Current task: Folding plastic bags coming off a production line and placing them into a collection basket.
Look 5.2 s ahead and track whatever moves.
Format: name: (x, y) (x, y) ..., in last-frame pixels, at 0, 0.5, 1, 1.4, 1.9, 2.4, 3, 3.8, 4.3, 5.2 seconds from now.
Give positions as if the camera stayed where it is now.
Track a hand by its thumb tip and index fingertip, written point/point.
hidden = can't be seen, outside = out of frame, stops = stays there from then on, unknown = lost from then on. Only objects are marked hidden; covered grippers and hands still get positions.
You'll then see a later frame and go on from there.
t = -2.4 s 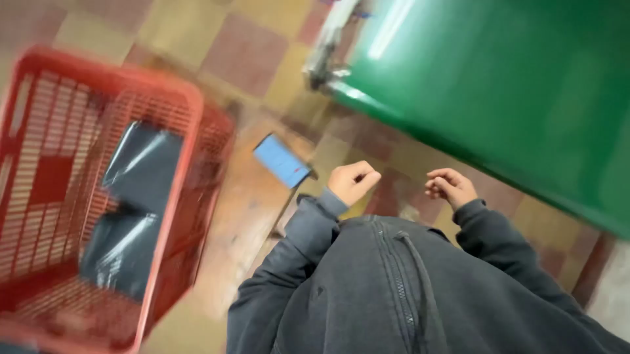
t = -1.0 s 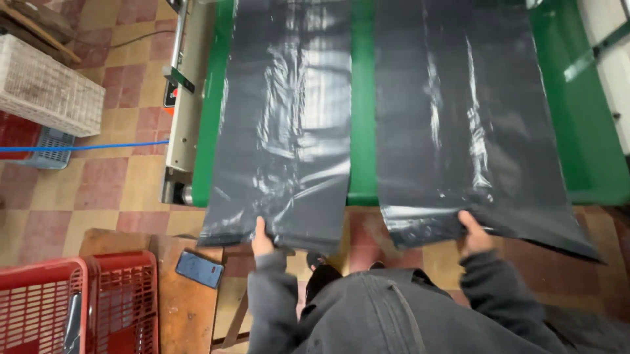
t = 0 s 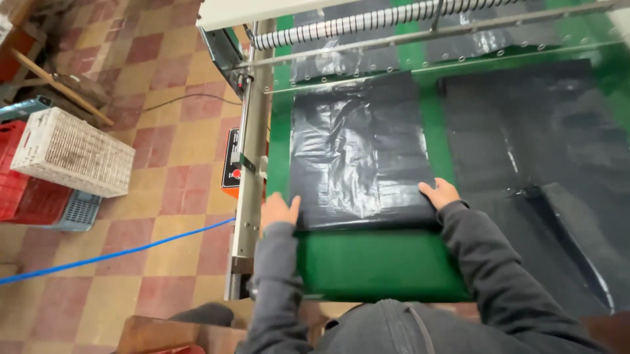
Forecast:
black plastic bag: (359, 152) (368, 190) (375, 185) (382, 181) (367, 168) (365, 174) (375, 206) (353, 214) (379, 242) (317, 234)
black plastic bag: (541, 177) (541, 177) (541, 177) (541, 177) (541, 177) (541, 177) (541, 177) (541, 177) (541, 177) (485, 184)
left hand: (298, 197)/(280, 199) (303, 237)/(288, 236) (301, 180)/(292, 176) (316, 176)/(307, 166) (342, 156)/(344, 155) (341, 159)/(345, 157) (282, 174)/(289, 170) (313, 276)/(308, 241) (318, 217)/(330, 238) (465, 221)/(472, 184)
right hand: (420, 184)/(429, 181) (441, 218)/(444, 217) (422, 119)/(438, 100) (409, 115)/(415, 92) (403, 104)/(406, 92) (396, 111)/(401, 97) (445, 230)/(434, 223) (374, 218)/(385, 194) (389, 285)/(386, 288) (490, 220)/(479, 206)

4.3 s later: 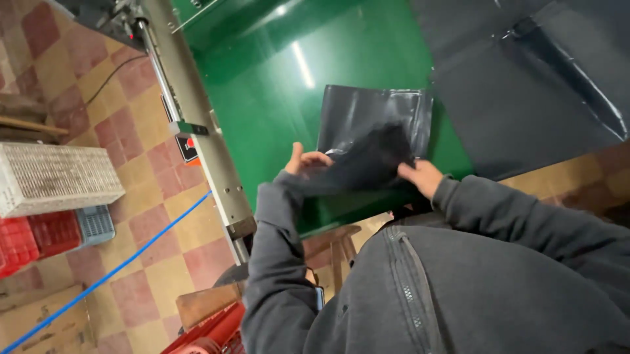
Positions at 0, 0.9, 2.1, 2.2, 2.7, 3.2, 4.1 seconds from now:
black plastic bag: (372, 140) (306, 162) stops
black plastic bag: (532, 74) outside outside outside outside outside (546, 8)
left hand: (300, 144)/(322, 159) (453, 75)/(449, 26) outside outside outside (454, 56)/(443, 22) outside/(468, 24)
right hand: (396, 177)/(395, 180) (481, 60)/(465, 50) outside outside outside outside (590, 49)/(574, 45)

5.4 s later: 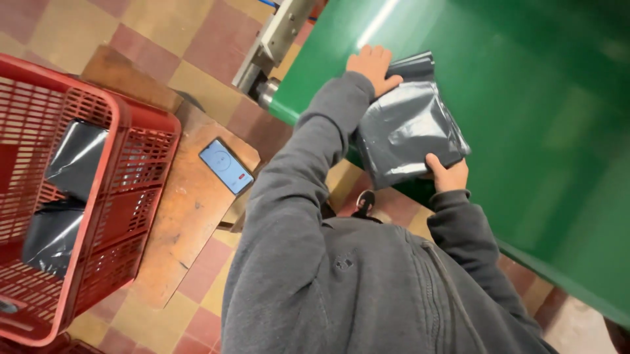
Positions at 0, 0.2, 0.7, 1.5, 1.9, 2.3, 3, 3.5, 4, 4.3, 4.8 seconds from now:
black plastic bag: (411, 126) (403, 112) (358, 75) (259, 38) (127, 114) (127, 114) (127, 114) (127, 114) hidden hidden hidden
black plastic bag: hidden hidden hidden hidden hidden outside outside (618, 54) (530, 1) outside (511, 31)
black plastic bag: hidden hidden hidden hidden hidden hidden (608, 98) outside outside stops
left hand: (402, 80)/(389, 56) (393, 74)/(379, 58) (350, 68)/(344, 53) (282, 168)/(273, 164) (289, 167)/(283, 164) (378, 153)/(375, 156) (370, 94)/(383, 103) (424, 124)/(429, 120) outside (415, 39)/(394, 29) (430, 19)/(416, 20)
right hand: (429, 154)/(443, 145) (426, 140)/(447, 128) (402, 109)/(409, 74) (296, 55)/(291, 47) (280, 79)/(272, 71) (442, 163)/(432, 164) (560, 200)/(542, 190) outside (540, 98)/(527, 99) (522, 105)/(527, 114) (573, 52)/(572, 56)

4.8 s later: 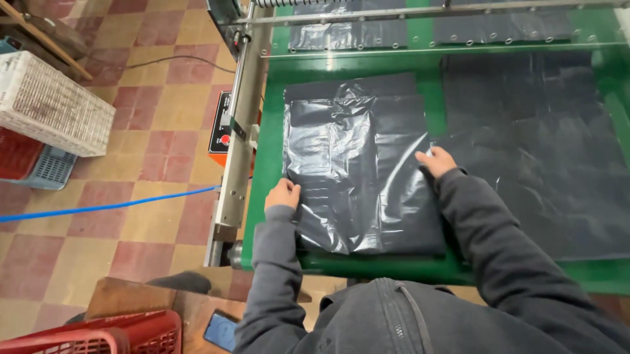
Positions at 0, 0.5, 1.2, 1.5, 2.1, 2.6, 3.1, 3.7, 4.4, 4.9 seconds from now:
black plastic bag: (359, 167) (366, 164) (367, 162) (368, 195) (369, 203) (382, 238) (359, 252) (364, 208) stops
black plastic bag: (532, 157) (532, 157) (532, 157) (532, 157) (532, 157) (532, 157) (532, 157) (459, 200) (467, 180) (463, 182)
left hand: (298, 186)/(292, 188) (294, 179)/(286, 179) (346, 124)/(350, 131) (270, 147)/(291, 143) (313, 266)/(312, 237) (362, 297)/(358, 290) (321, 241)/(315, 239) (417, 259)/(406, 250) (449, 192)/(441, 194) (440, 143)/(431, 146)
right hand: (417, 154)/(421, 153) (425, 125)/(434, 115) (412, 100)/(414, 87) (435, 227)/(424, 218) (428, 254)/(422, 236) (373, 307)/(361, 295) (433, 279)/(420, 272) (585, 251)/(608, 248) (582, 145)/(595, 150) (563, 108)/(581, 97)

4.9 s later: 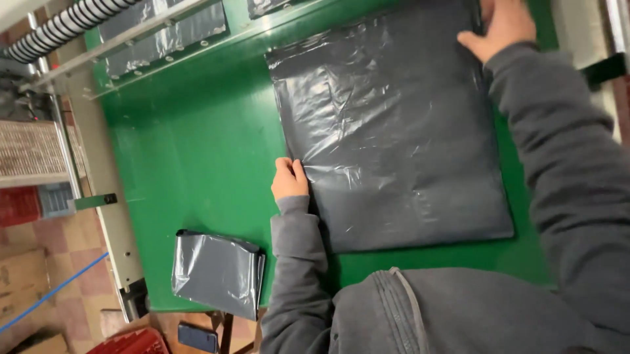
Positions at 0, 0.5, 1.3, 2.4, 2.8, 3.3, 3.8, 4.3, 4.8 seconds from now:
black plastic bag: (394, 133) (403, 135) (388, 183) (443, 185) (393, 233) (312, 205) (320, 226) (250, 333) outside
left hand: (297, 161)/(291, 165) (386, 137)/(388, 121) (337, 242)/(320, 223) (370, 204)/(351, 198) (312, 318)/(296, 306) (250, 228)/(234, 225) (268, 246)/(253, 236) outside outside
right hand: (460, 38)/(483, 13) (433, 33)/(441, 13) (473, 231)/(460, 215) (493, 218)/(486, 212) (425, 236)/(422, 217) (331, 244)/(334, 229) (333, 237)/(328, 210) (256, 334)/(254, 327) outside

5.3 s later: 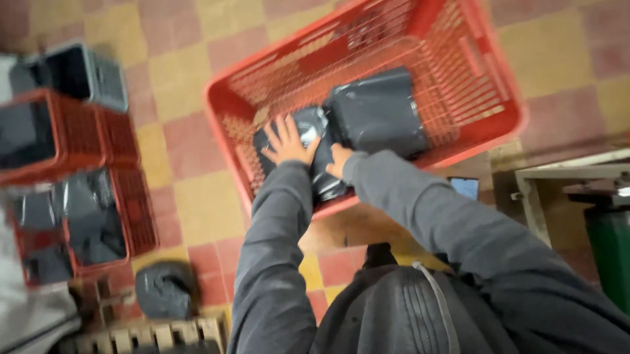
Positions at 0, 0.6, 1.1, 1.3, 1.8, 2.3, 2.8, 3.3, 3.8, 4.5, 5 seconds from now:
black plastic bag: (300, 155) (359, 44) hidden hidden hidden hidden hidden hidden hidden hidden hidden
left hand: (322, 138)/(287, 114) (376, 27)/(349, 21) outside outside outside outside outside outside outside outside outside
right hand: (328, 164)/(333, 148) outside outside outside outside outside outside outside outside outside outside

